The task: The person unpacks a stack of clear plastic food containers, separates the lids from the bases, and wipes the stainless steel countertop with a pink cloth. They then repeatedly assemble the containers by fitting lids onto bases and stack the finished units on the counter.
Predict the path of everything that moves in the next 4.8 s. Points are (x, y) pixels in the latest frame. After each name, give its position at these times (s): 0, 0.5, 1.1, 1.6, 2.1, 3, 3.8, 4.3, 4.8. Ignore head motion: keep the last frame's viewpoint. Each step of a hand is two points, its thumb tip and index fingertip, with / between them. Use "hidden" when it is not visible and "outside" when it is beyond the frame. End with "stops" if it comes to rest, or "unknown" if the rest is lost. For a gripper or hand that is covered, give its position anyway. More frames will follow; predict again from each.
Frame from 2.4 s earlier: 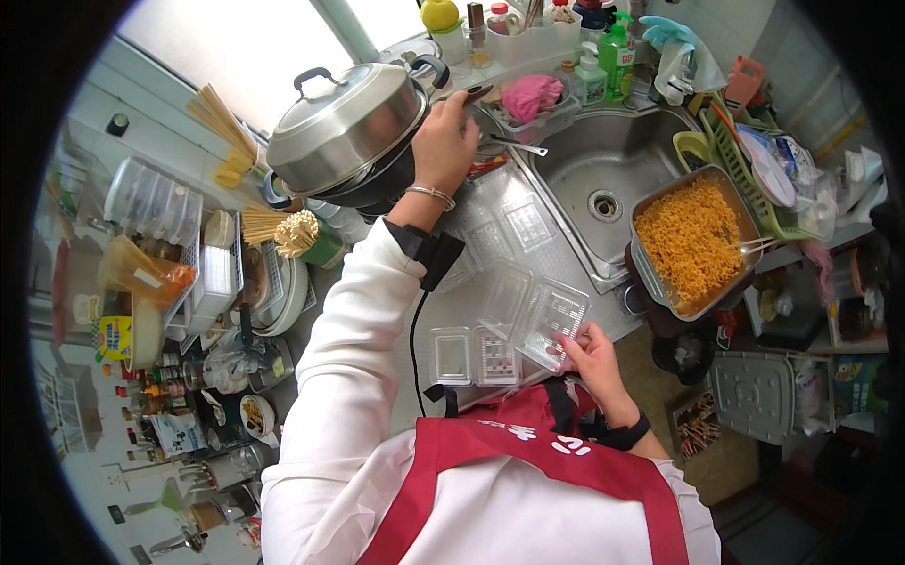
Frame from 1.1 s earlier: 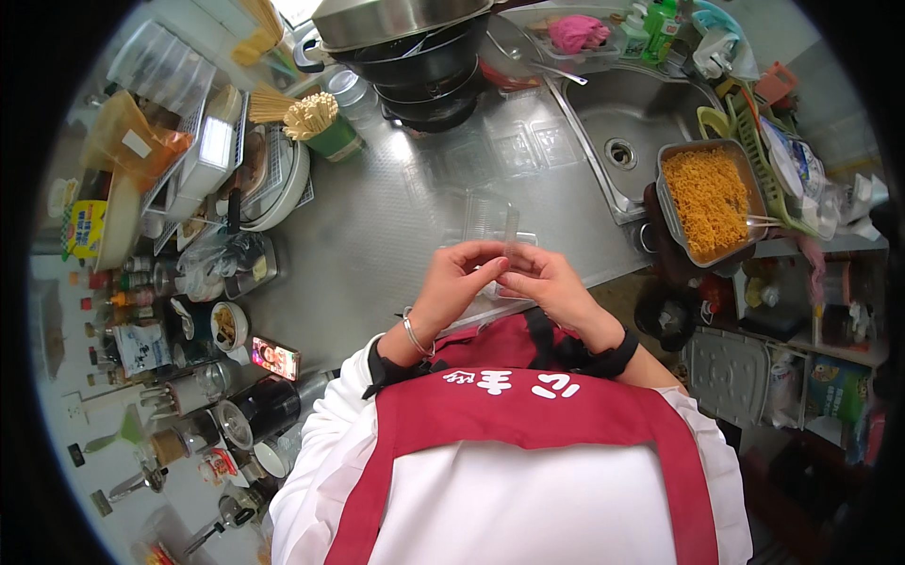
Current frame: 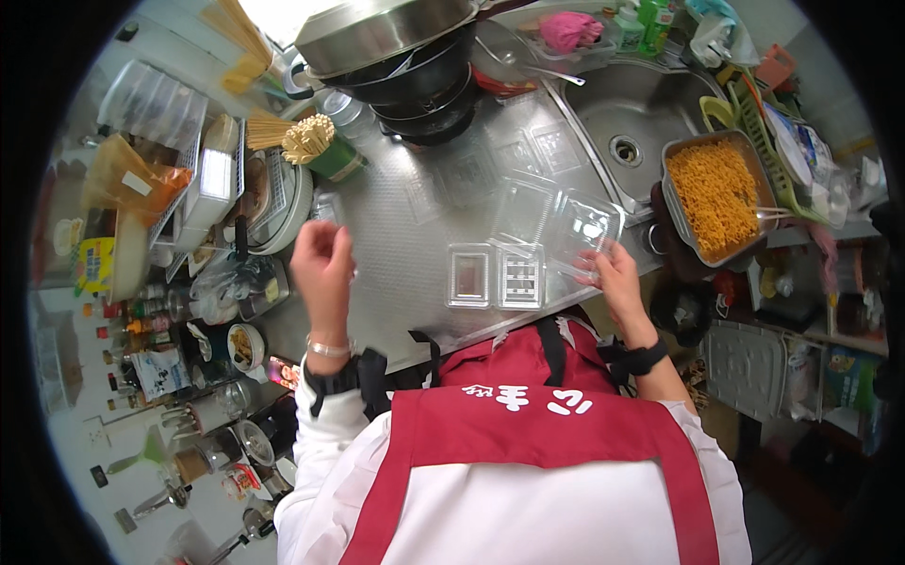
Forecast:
clear plastic clamshell container: (557, 226) (573, 226) (566, 212) (505, 217) (479, 237) (468, 236) (524, 261) (533, 256) (425, 247)
clear plastic clamshell container: (328, 226) (400, 210) (403, 212) (408, 204) stops
clear plastic clamshell container: hidden hidden hidden hidden hidden hidden (344, 229) (367, 223) (351, 222)
left hand: (345, 232)/(343, 236) (442, 185)/(427, 180) (436, 177)/(419, 185) (520, 244)/(524, 234) (497, 262)/(504, 256) (481, 256)/(483, 255) (384, 210)/(377, 210) (398, 202)/(387, 206) (428, 274)/(426, 263)
right hand: (595, 254)/(591, 239) (611, 260)/(606, 249) (602, 244)/(595, 234) (524, 253)/(520, 236) (505, 274)/(498, 252) (495, 255)/(499, 231) (569, 250)/(571, 258) (578, 255)/(580, 262) (454, 244)/(458, 246)

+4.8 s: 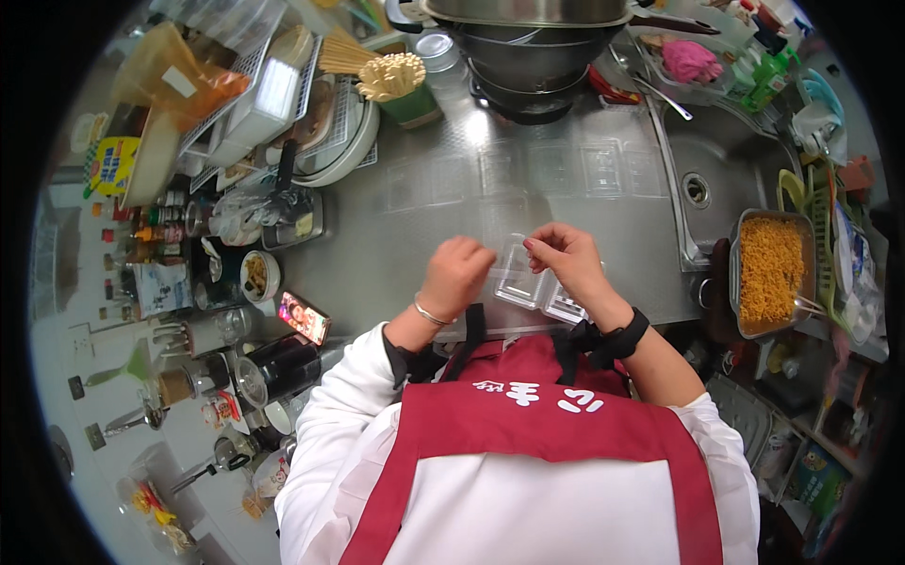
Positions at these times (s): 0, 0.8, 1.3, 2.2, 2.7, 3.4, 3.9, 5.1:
stack of clear plastic clamshell containers: (546, 282) (546, 282) (546, 282) (546, 282) (549, 280) (532, 286) (519, 309) (532, 325)
clear plastic clamshell container: (506, 240) (377, 183) (382, 185) (421, 188) (383, 197) stops
left hand: (492, 263)/(495, 252) (404, 208)/(410, 204) (407, 216)/(412, 208) (454, 216)/(455, 191) (495, 209)/(497, 196) (544, 291)/(550, 285) (528, 319)/(533, 309) (525, 316)/(528, 311)
right hand: (529, 241)/(531, 244) (566, 298)/(562, 299) (573, 304)/(570, 304) (596, 293)/(621, 282) (588, 292)/(601, 287) (543, 315)/(565, 308) (532, 336)/(555, 323) (547, 324)/(564, 309)

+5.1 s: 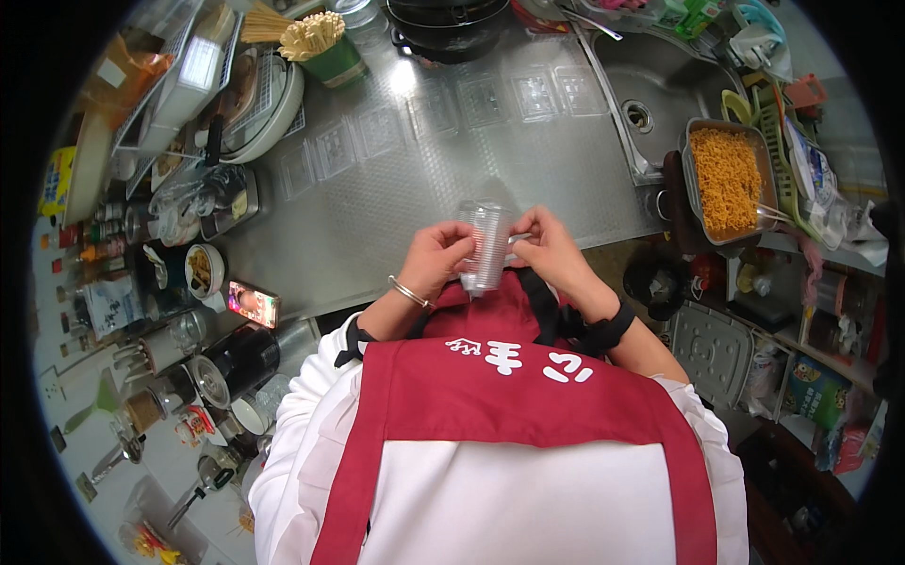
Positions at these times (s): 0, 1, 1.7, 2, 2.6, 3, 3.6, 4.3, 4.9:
clear plastic clamshell container: hidden (463, 174) (506, 189) (511, 180) (501, 174) (502, 172) (507, 169) (567, 158) (575, 152)
left hand: (475, 240)/(478, 235) (494, 234)/(493, 205) (470, 186)/(462, 176) (466, 175)/(460, 173) (496, 167)/(498, 167) (489, 172)/(501, 168) (491, 171)/(504, 166) (503, 211)/(511, 209) (487, 224)/(490, 223)
right hand: (500, 245)/(517, 229) (487, 230)/(483, 200) (544, 201)/(550, 205) (545, 192)/(546, 193) (530, 213)/(520, 176) (530, 217)/(520, 175) (531, 215)/(524, 173) (612, 162)/(613, 171) (618, 160)/(628, 168)

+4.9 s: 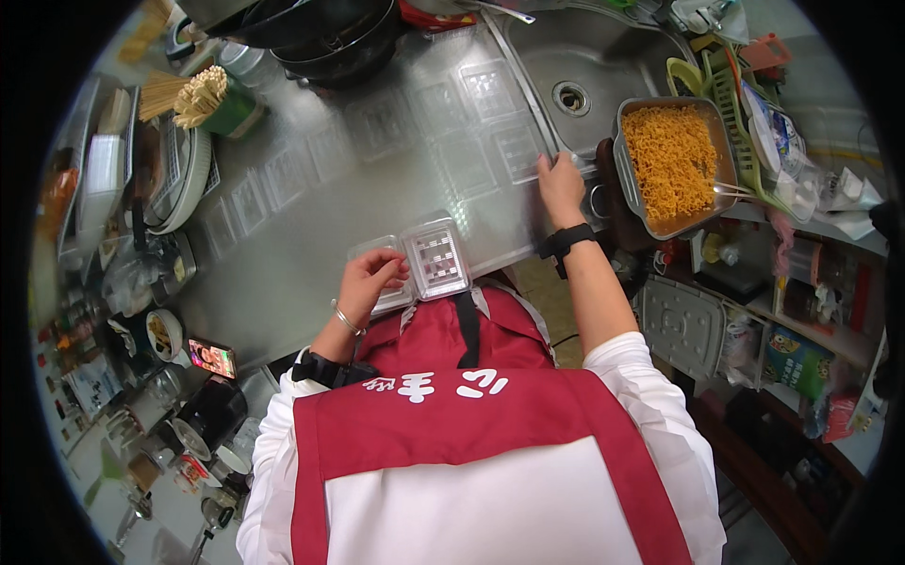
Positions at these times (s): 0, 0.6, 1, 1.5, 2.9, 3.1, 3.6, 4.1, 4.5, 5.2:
stack of clear plastic clamshell containers: (410, 266) (379, 270) (372, 276) (369, 279) (346, 277) (349, 275) (361, 272) (344, 276) (221, 321) (284, 303)
clear plastic clamshell container: hidden hidden hidden hidden hidden hidden hidden hidden (297, 298) (421, 217)
left hand: (398, 261)/(403, 258) (417, 267)/(421, 262) (383, 290)/(388, 284) (377, 294)/(383, 289) (388, 326)/(379, 298) (381, 317)/(378, 294) (375, 311)/(377, 301) (336, 302)/(337, 302) (214, 356)/(221, 358) (368, 232)/(354, 217)
right hand: (544, 158)/(558, 163) (420, 291)/(435, 283) (378, 327)/(410, 316) (376, 332)/(402, 319) (389, 300)/(388, 315) (390, 299)/(387, 311) (375, 300)/(392, 309) (354, 294)/(367, 275) (334, 287)/(342, 268) (463, 212)/(463, 210)

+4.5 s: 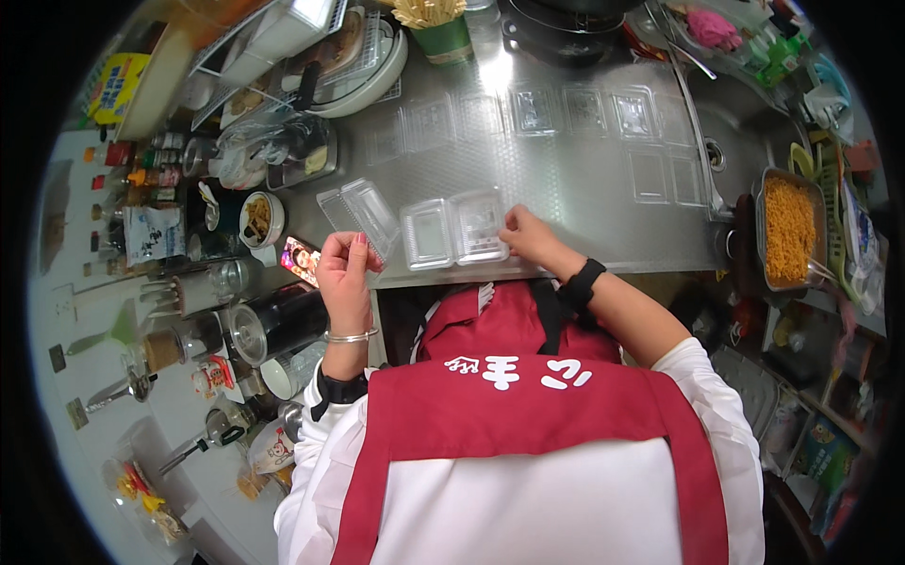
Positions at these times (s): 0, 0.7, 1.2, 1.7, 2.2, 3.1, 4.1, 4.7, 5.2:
stack of clear plastic clamshell containers: (359, 219) (439, 228) (439, 228) (439, 228) (425, 235) (452, 237) (395, 246) stops
clear plastic clamshell container: (452, 230) (615, 197) (618, 179) (619, 178) (624, 172) stops
small bunch of clear plastic clamshell containers: hidden hidden hidden hidden hidden hidden (521, 213) (610, 217) (618, 216)
left hand: (361, 237)/(366, 244) (562, 192)/(549, 175) (569, 180)/(565, 187) (574, 186)/(565, 188) (470, 243)/(455, 239) (474, 228)/(482, 237) (533, 234)/(535, 228) (619, 236)/(624, 237) (561, 216)/(557, 228)
right hand: (496, 234)/(506, 220) (649, 207)/(643, 206) (654, 182)/(666, 186) (656, 176)/(666, 175) (607, 208)/(610, 208) (480, 250)/(478, 239) (532, 264)/(543, 242) (629, 255)/(619, 248) (671, 233)/(671, 215)

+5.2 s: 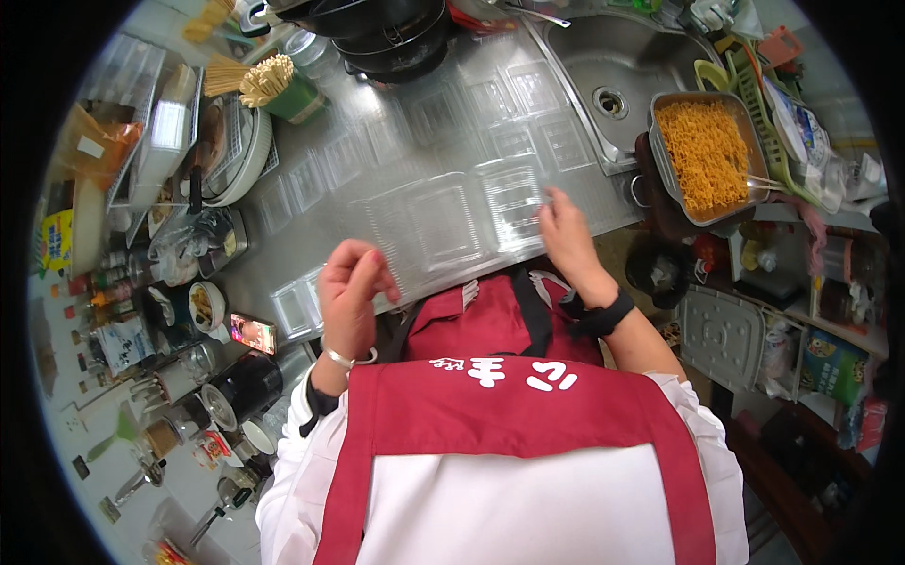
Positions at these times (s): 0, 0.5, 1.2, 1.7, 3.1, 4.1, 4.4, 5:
small bunch of clear plastic clamshell containers: (484, 212) (551, 239) (559, 236) (556, 238) (429, 212) (431, 207) (431, 206) (433, 200)
clear plastic clamshell container: (396, 243) (422, 203) (435, 183) (434, 185) (381, 206) stops
left hand: (373, 253)/(378, 264) (457, 178)/(446, 181) (495, 187)/(471, 171) (487, 200)/(478, 193) (440, 222)/(450, 216) (456, 227)/(461, 221) (455, 225)/(462, 220) (449, 218)/(461, 212)
right hand: (545, 209)/(545, 189) (598, 233)/(594, 218) (603, 228)/(600, 215) (604, 232)/(599, 217) (455, 235)/(449, 217) (469, 231)/(463, 219) (469, 226)/(463, 215) (458, 232)/(459, 215)

